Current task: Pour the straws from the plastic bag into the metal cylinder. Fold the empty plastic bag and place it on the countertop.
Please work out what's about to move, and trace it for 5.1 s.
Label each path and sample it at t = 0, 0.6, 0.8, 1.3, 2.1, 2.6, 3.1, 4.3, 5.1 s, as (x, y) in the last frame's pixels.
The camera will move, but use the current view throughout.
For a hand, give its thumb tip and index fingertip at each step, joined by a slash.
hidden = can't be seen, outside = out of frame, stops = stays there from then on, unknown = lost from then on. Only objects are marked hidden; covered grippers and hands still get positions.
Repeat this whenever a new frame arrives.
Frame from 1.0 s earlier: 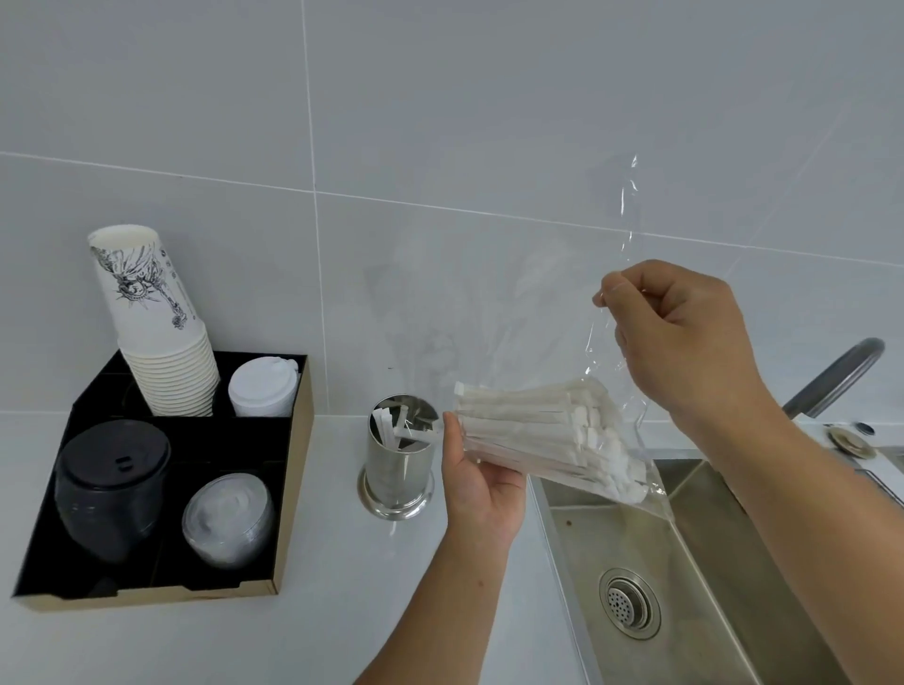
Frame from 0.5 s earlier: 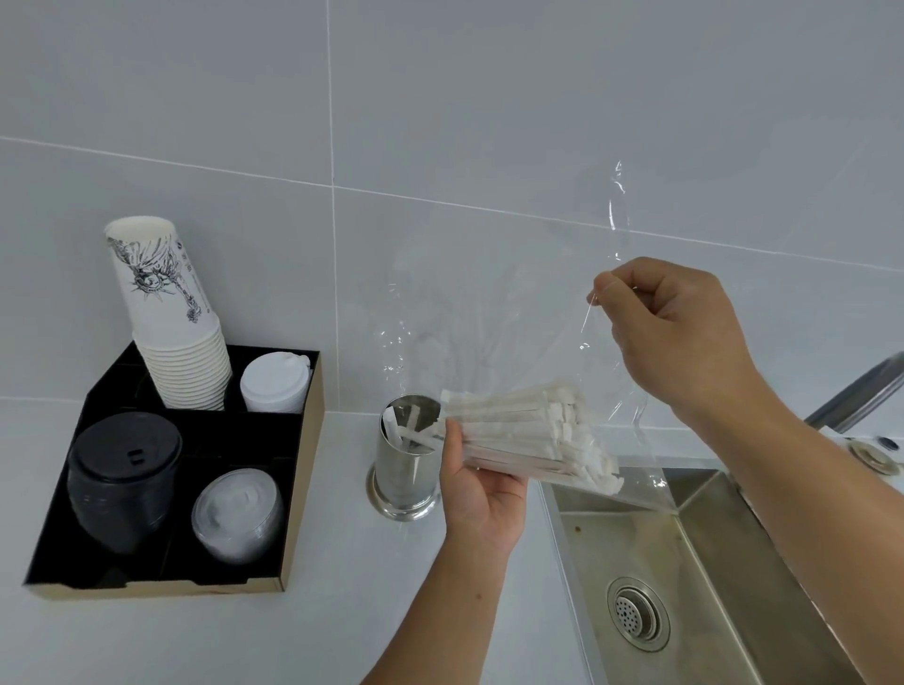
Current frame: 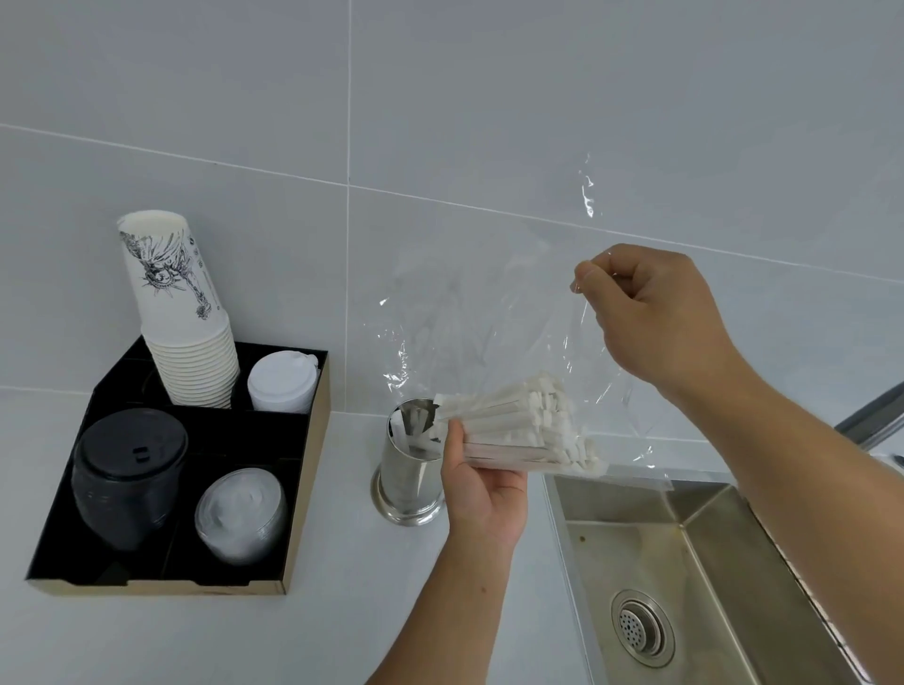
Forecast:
clear plastic bag: (501, 328) (471, 315) (468, 315) (451, 302) (435, 292) (437, 300) (477, 259) (765, 152) (613, 430)
bunch of white paper-wrapped straws: (514, 428) (457, 416) (454, 416) (446, 410) (435, 405) (429, 413) (434, 419) stops
left hand: (464, 414)/(485, 400) (450, 410)/(476, 399) (459, 409)/(482, 401) (458, 407)/(477, 412) (437, 399)/(465, 400) (448, 413)/(480, 411) (465, 415)/(488, 415) (511, 421)/(509, 417) (362, 467)/(343, 430)
right hand: (585, 263)/(573, 294) (510, 235)/(511, 263) (506, 225)/(509, 253) (469, 211)/(474, 230) (494, 263)/(488, 270) (499, 262)/(488, 267) (572, 194)/(559, 203) outside (852, 501)/(837, 540)

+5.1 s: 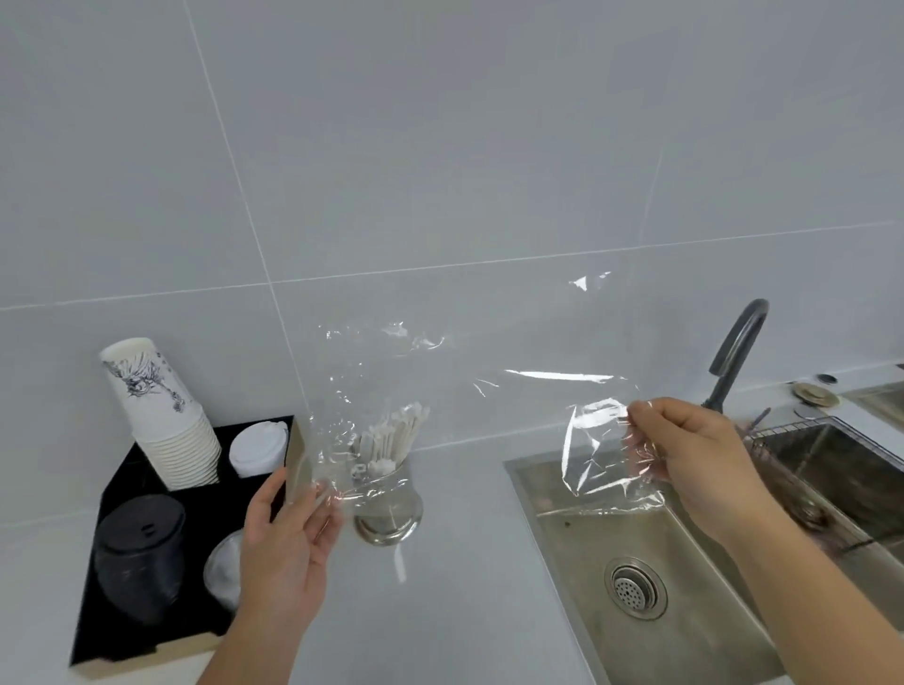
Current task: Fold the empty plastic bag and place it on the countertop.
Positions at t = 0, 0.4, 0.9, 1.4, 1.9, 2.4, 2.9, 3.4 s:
clear plastic bag: (473, 407) (432, 515) (358, 645) outside outside outside outside outside
left hand: (308, 487)/(290, 465) (308, 556)/(310, 546) outside/(222, 680) outside outside outside outside outside
right hand: (628, 407)/(624, 437) (572, 491)/(570, 520) (515, 635)/(519, 672) outside outside outside outside outside

